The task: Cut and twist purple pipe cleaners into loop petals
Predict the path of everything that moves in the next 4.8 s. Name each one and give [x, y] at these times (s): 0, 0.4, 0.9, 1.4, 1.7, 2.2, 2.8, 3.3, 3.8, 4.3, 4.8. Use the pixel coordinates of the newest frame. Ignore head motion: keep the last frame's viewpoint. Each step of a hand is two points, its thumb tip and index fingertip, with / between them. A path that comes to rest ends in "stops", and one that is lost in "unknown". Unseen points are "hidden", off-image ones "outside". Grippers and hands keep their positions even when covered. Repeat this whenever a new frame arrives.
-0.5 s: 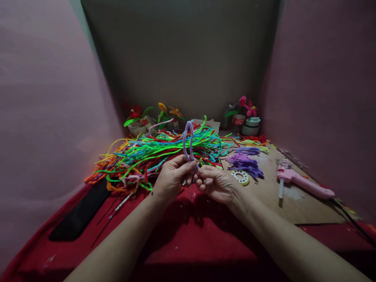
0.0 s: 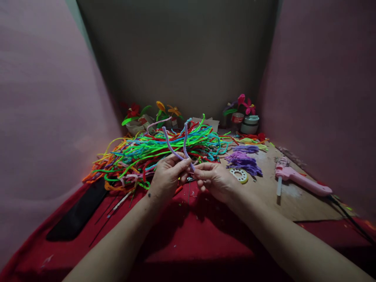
light purple pipe cleaner: [187, 155] [185, 157] [181, 158] [187, 162] [189, 162] [189, 162] [200, 168] [190, 165] [195, 158] [190, 161] [196, 162]
left hand: [193, 159]/[191, 162] [195, 164]/[194, 166] [189, 160]/[184, 162] [198, 165]/[192, 167] [200, 167]/[194, 168] [199, 166]/[194, 170] [192, 175]/[194, 178] [194, 172]/[189, 177] [184, 160]/[182, 149] [195, 168]/[197, 170] [198, 171]/[195, 172]
right hand: [194, 173]/[195, 171] [192, 173]/[195, 177] [190, 175]/[193, 183] [193, 173]/[192, 177] [194, 175]/[194, 176] [194, 173]/[194, 176] [196, 177]/[199, 182] [199, 175]/[196, 180] [203, 162]/[203, 166] [199, 170]/[200, 174] [197, 172]/[198, 180]

